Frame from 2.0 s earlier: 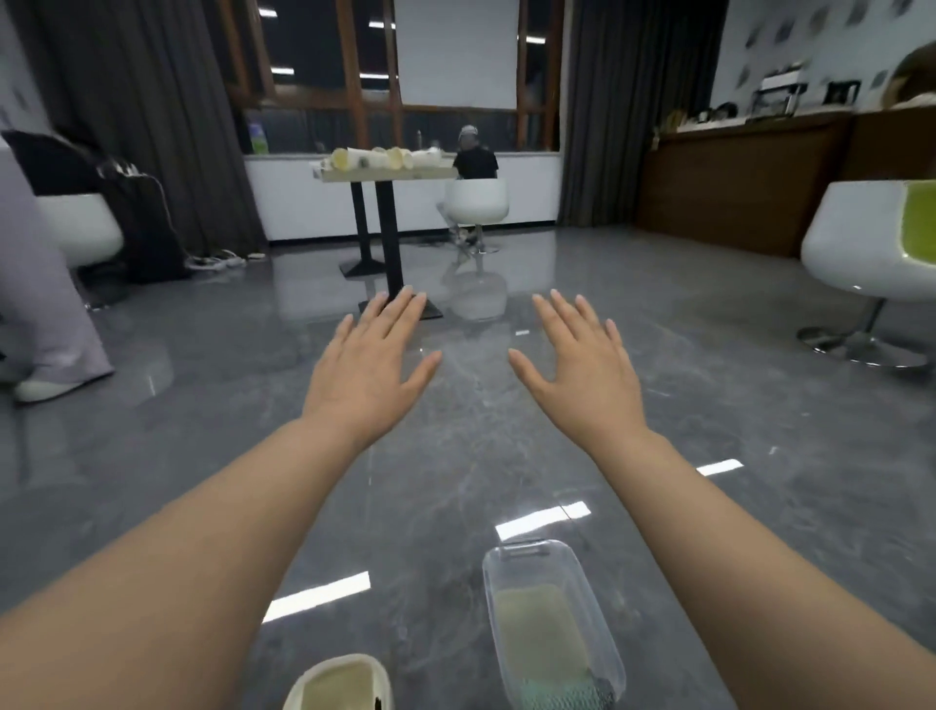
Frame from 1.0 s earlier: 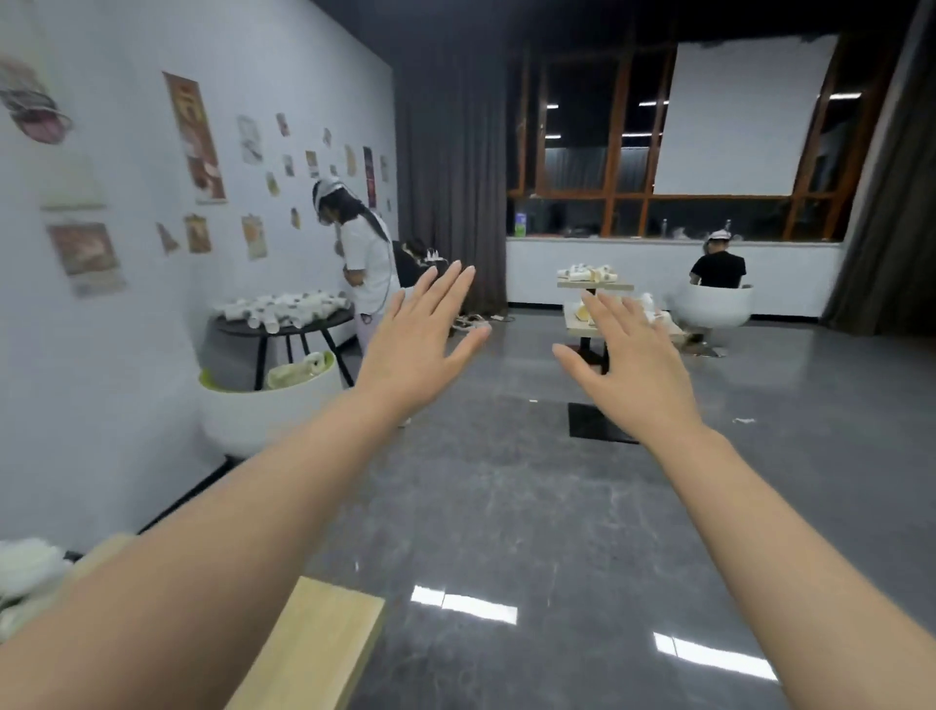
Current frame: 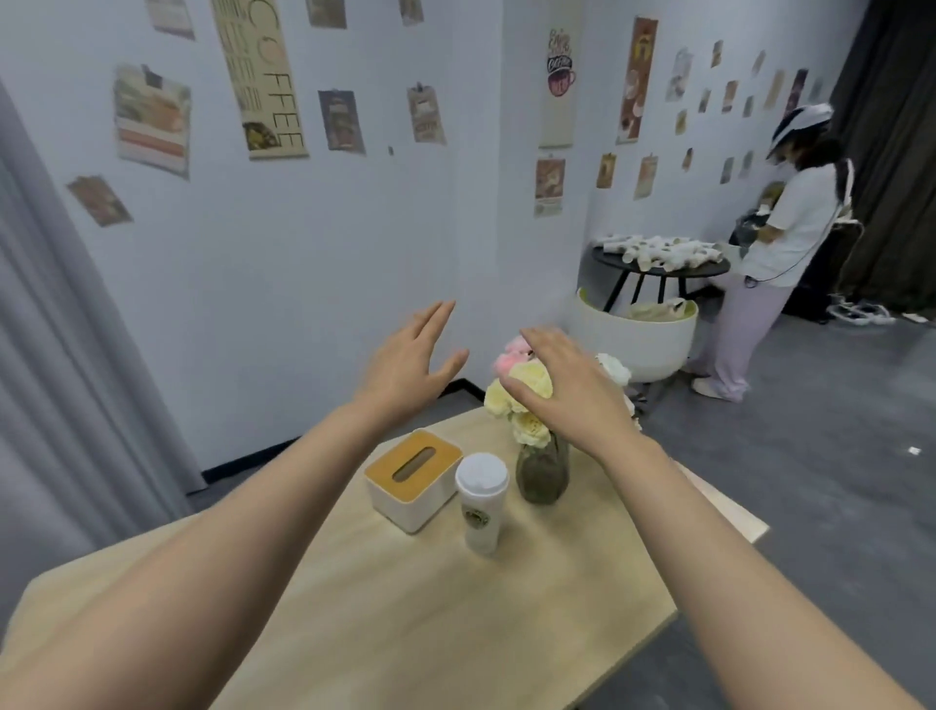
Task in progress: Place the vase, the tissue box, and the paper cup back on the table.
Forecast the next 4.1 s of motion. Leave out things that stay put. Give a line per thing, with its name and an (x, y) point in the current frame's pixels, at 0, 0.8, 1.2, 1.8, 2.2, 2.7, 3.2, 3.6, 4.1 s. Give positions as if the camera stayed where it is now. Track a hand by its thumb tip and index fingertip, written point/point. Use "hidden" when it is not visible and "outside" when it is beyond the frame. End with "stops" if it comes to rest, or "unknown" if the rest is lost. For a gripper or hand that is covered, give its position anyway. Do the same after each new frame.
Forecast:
white paper cup with lid: (481, 505) (481, 505) (467, 503) (305, 538) (117, 552) (25, 546) stops
left hand: (466, 345)/(450, 293) (456, 468)/(438, 457) (453, 467)/(445, 465) (280, 516)/(278, 508) (69, 543)/(72, 532) outside outside outside outside
right hand: (505, 374)/(522, 322) (481, 479)/(488, 456) (467, 465)/(469, 449) (309, 504)/(302, 482) (107, 524)/(125, 499) (15, 515)/(30, 494) (8, 514)/(21, 492) (9, 515)/(26, 493) (19, 503)/(42, 476)

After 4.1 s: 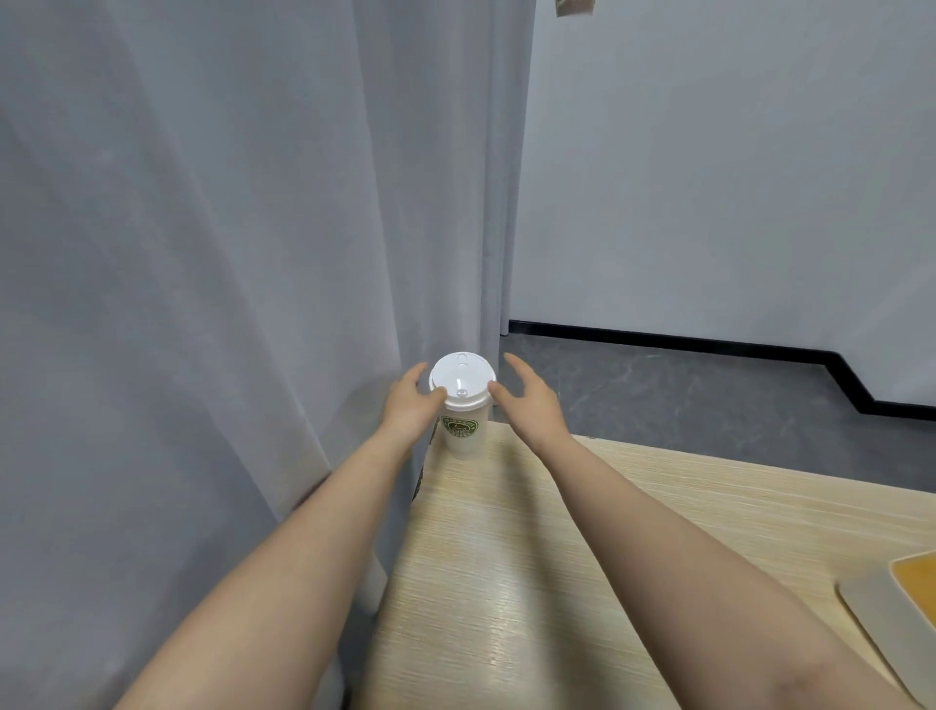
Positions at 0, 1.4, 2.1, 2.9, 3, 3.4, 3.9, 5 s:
glass vase with flowers: outside outside outside outside outside (703, 405) (554, 386) (559, 393)
left hand: (443, 387)/(424, 360) outside outside outside outside (670, 518)/(648, 471) (550, 472)/(514, 421) (555, 477)/(521, 430)
right hand: (491, 380)/(506, 351) outside outside outside outside (652, 477)/(676, 442) (536, 456)/(558, 417) (542, 465)/(576, 415)

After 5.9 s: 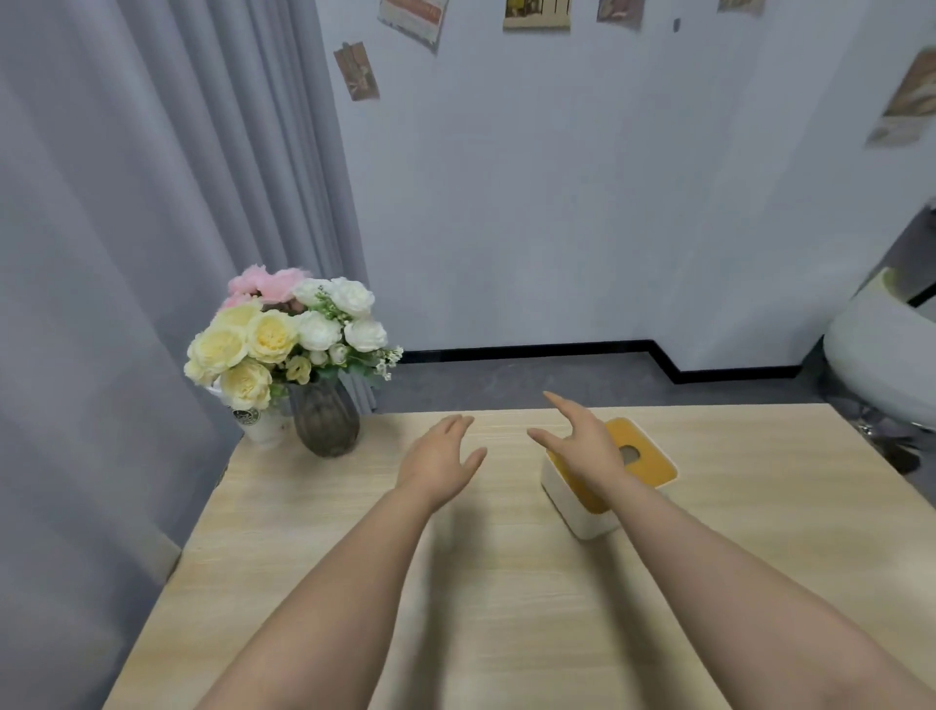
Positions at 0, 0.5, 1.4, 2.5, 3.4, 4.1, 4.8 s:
white tissue box with orange-brown lid: (608, 477) (601, 476) (558, 479) (295, 516) (292, 514) (290, 510) (293, 502)
left hand: (484, 440)/(469, 407) (584, 476)/(561, 439) (550, 510)/(533, 471) (216, 550)/(219, 507) (233, 554)/(223, 519) (215, 526)/(222, 492) (227, 521)/(219, 486)
right hand: (529, 427)/(544, 388) (641, 455)/(649, 427) (601, 479)/(610, 442) (295, 520)/(320, 479) (287, 509)/(309, 467) (255, 530)/(310, 489) (282, 510)/(316, 469)

